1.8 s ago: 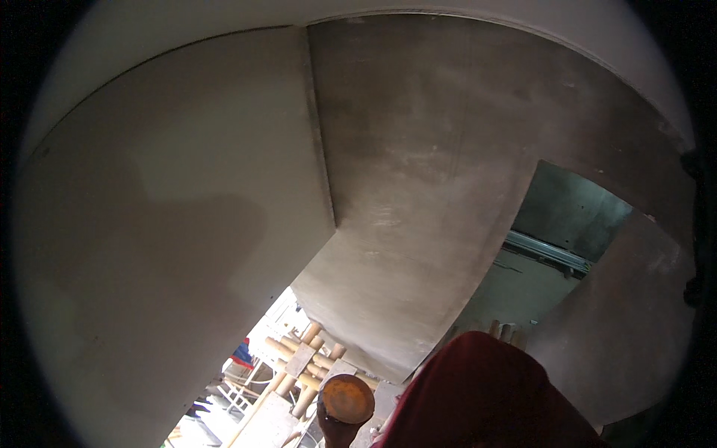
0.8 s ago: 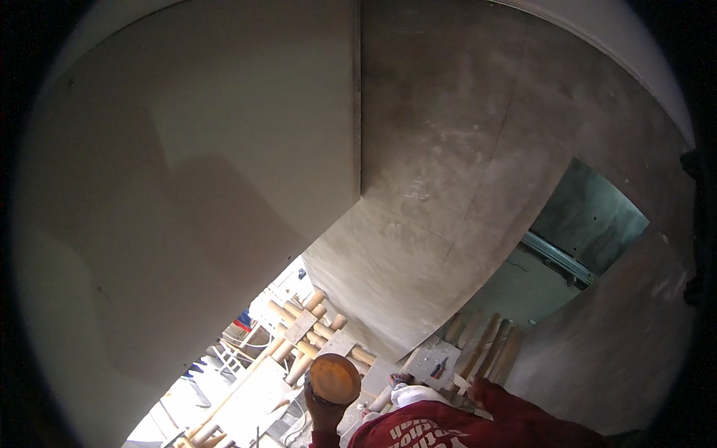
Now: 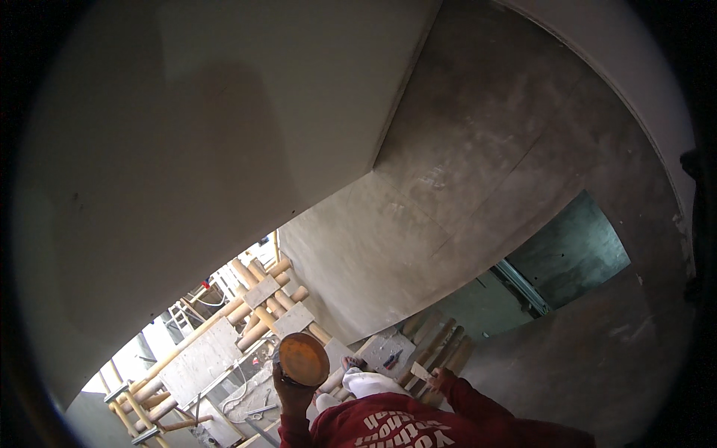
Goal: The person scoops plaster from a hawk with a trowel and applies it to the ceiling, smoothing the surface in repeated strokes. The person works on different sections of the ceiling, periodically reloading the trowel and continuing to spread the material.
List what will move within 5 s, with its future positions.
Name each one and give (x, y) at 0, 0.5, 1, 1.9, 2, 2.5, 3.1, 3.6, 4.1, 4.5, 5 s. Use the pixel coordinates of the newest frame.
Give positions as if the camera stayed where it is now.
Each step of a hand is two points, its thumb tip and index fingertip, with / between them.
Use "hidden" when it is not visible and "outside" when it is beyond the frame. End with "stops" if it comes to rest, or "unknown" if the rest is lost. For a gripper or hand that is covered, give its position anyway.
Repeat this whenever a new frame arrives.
round orange plaster container: (303, 361) (294, 357) (318, 344) (326, 340) (321, 342) (293, 359) (284, 384) (287, 375) (294, 366) (296, 361) (294, 352)
metal putty knife: (421, 373) (418, 383) (417, 393) (423, 407) (424, 408) (422, 395) (419, 379) (357, 359) (322, 361) (331, 356) (329, 352)
left hand: (298, 369)/(291, 352) (301, 375)/(271, 355) (334, 335)/(337, 325) (333, 329)/(336, 320) (316, 338)/(321, 327) (276, 365)/(283, 350) (284, 392)/(275, 375) (264, 384)/(277, 365) (259, 373)/(288, 355) (259, 369)/(284, 351) (263, 369)/(277, 346)
right hand: (425, 380)/(429, 381) (420, 391)/(428, 391) (419, 402)/(422, 403) (415, 409)/(420, 409) (414, 410)/(420, 409) (413, 412)/(418, 409) (416, 399)/(421, 393) (363, 384)/(363, 366) (340, 379)/(336, 357) (350, 373)/(350, 357) (346, 370)/(351, 358)

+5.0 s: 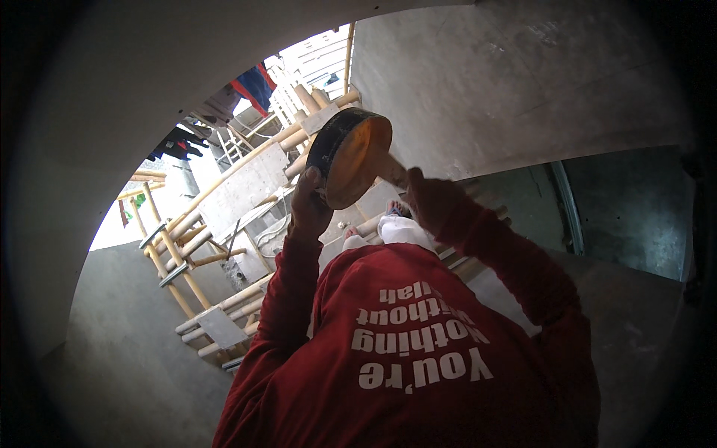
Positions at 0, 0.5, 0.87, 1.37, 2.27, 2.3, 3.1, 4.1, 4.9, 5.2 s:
round orange plaster container: (350, 158) (344, 148) (343, 146) (336, 138) (335, 135) (339, 134) (377, 152) (373, 150) (352, 138) (353, 149)
metal putty knife: (391, 170) (397, 163) (364, 191) (361, 184) (399, 149) (402, 145) (423, 125) (402, 183) (368, 196) (434, 148)
left hand: (304, 172)/(330, 149) (289, 167)/(318, 136) (290, 168)/(311, 133) (283, 168)/(303, 130) (296, 162)/(314, 123) (306, 160)/(316, 122) (291, 146)/(362, 134) (310, 174)/(345, 135) (301, 156)/(322, 131) (297, 154)/(334, 134)
right hand: (405, 199)/(416, 185) (416, 205)/(416, 194) (374, 225)/(380, 218) (379, 213)/(378, 233) (394, 191)/(399, 205) (396, 186)/(400, 197) (421, 167)/(435, 152) (405, 215)/(420, 208) (382, 223)/(383, 232) (433, 185)/(426, 191)

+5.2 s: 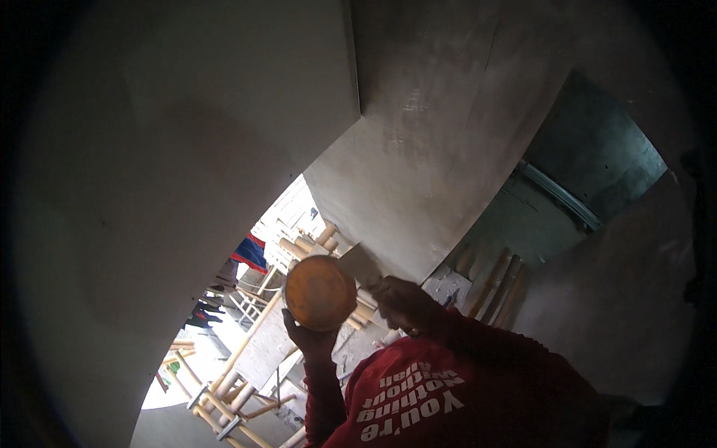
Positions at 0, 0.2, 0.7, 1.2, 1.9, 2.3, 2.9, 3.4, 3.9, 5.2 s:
round orange plaster container: (319, 292) (341, 299) (375, 286) (394, 265) (404, 251) (403, 265) (404, 278) stops
metal putty knife: (364, 270) (393, 232) (405, 230) (402, 221) (408, 213) (410, 229) (408, 242) (413, 237) stops
left hand: (281, 311)/(304, 286) (300, 310)/(331, 286) (337, 293)/(345, 279) (396, 233)/(380, 209) (388, 214)/(383, 199) (359, 90)/(338, 70) (347, 61)/(316, 42) (341, 61)/(316, 36) (340, 64)/(317, 36) (326, 26)/outside
right hand: (374, 296)/(375, 301) (385, 271)/(392, 257) (393, 268)/(405, 253) (400, 257)/(415, 237) (409, 246)/(421, 226) (413, 254)/(424, 241) (414, 267)/(423, 252) stops

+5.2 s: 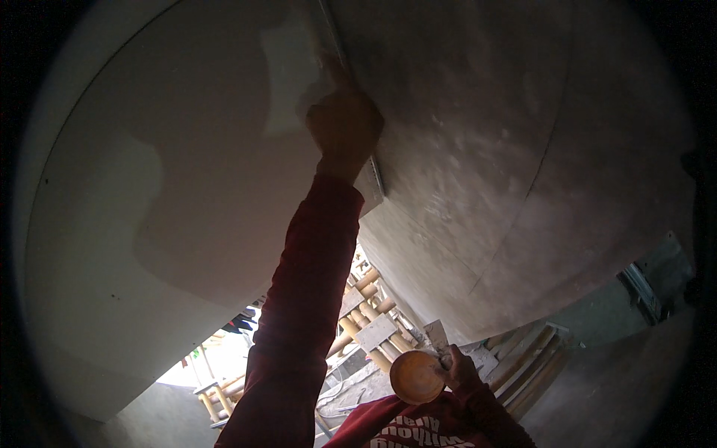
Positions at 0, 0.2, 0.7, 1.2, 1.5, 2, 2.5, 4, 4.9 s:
round orange plaster container: (417, 377) (417, 378) (418, 377) (416, 378) (417, 377) (416, 374) (379, 369) (344, 374) (340, 388)
metal putty knife: (438, 338) (437, 338) (439, 338) (438, 338) (441, 338) (440, 337) (395, 311) (373, 143) (354, 64)
left hand: (364, 101)/(326, 62) (352, 98)/(314, 54) (359, 109)/(330, 61) (357, 97)/(330, 55) (358, 92)/(324, 55) (373, 147)/(362, 121) (355, 349)/(369, 326) (318, 360)/(330, 345) (312, 378)/(325, 364)
right hand: (432, 371)/(447, 353) (431, 370)/(446, 352) (432, 370)/(447, 352) (431, 370)/(446, 353) (431, 369)/(447, 352) (429, 365)/(446, 348) (396, 342)/(405, 321) (381, 156)/(361, 119) (367, 94)/(354, 58)

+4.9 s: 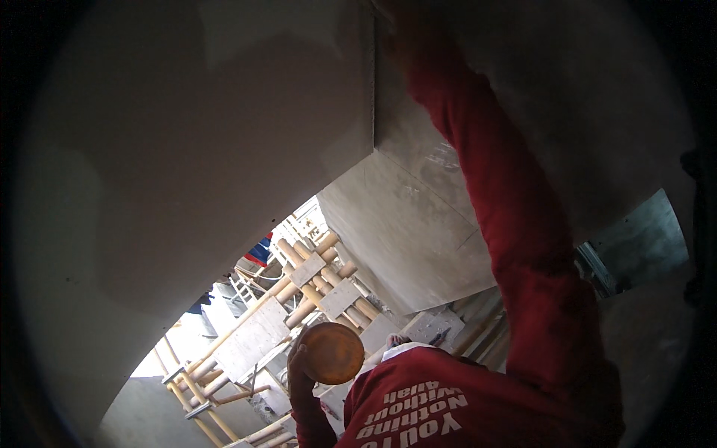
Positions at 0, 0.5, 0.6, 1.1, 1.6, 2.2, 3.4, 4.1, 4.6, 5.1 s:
round orange plaster container: (332, 354) (336, 342) (340, 345) (330, 342) (324, 320) (325, 341) (270, 342) (250, 343) (264, 340) (267, 337)
metal putty knife: (376, 9) (365, 114) (368, 134) (395, 240) (365, 317) (376, 353) (371, 338) (384, 351) (312, 321) (317, 360)
left hand: (302, 345)/(311, 330) (307, 333)/(315, 318) (311, 336)/(319, 321) (314, 348)/(307, 331) (310, 328)/(305, 314) (308, 344)/(300, 329) (243, 348)/(250, 331) (224, 350)/(230, 333) (259, 337)/(237, 312) (257, 332)/(239, 311)
right hand: (384, 38)/(376, 5) (384, 149)/(372, 117) (387, 165)/(375, 134) (403, 266)/(397, 236) (379, 338)/(365, 309) (404, 362)/(374, 350) (377, 359)/(375, 350) (397, 365)/(384, 347) (332, 337)/(336, 328) (331, 370)/(336, 377)

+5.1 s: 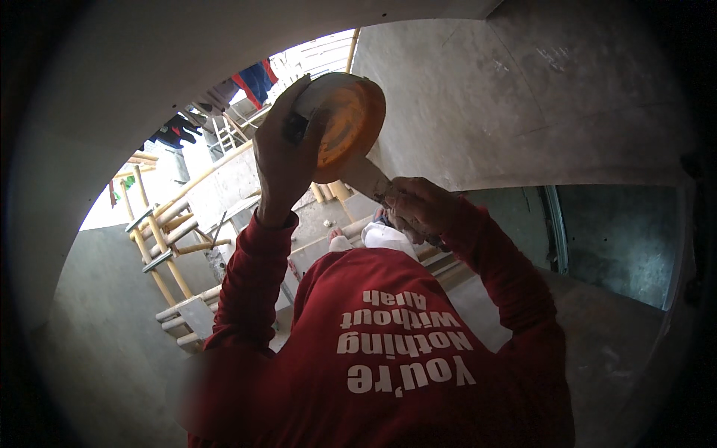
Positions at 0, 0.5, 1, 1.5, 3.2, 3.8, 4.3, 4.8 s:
round orange plaster container: (335, 127) (336, 144) (367, 176) (344, 209) (424, 164) (424, 160) (408, 168) (414, 168)
metal putty knife: (372, 183) (442, 143) (445, 146) (483, 182) (661, 165) (655, 167) (656, 171) (650, 181)
left hand: (324, 114)/(307, 81) (311, 140)/(312, 117) (331, 154)/(344, 139) (326, 200)/(329, 188) (399, 151)/(406, 134) (403, 140)/(411, 130) (390, 146)/(396, 144) (399, 155)/(403, 143)
right hand: (389, 200)/(388, 212) (448, 167)/(434, 167) (448, 178)/(438, 177) (482, 201)/(477, 192) (663, 179)/(662, 181) (660, 176)/(655, 173) (656, 183)/(654, 184) (654, 191)/(652, 188)

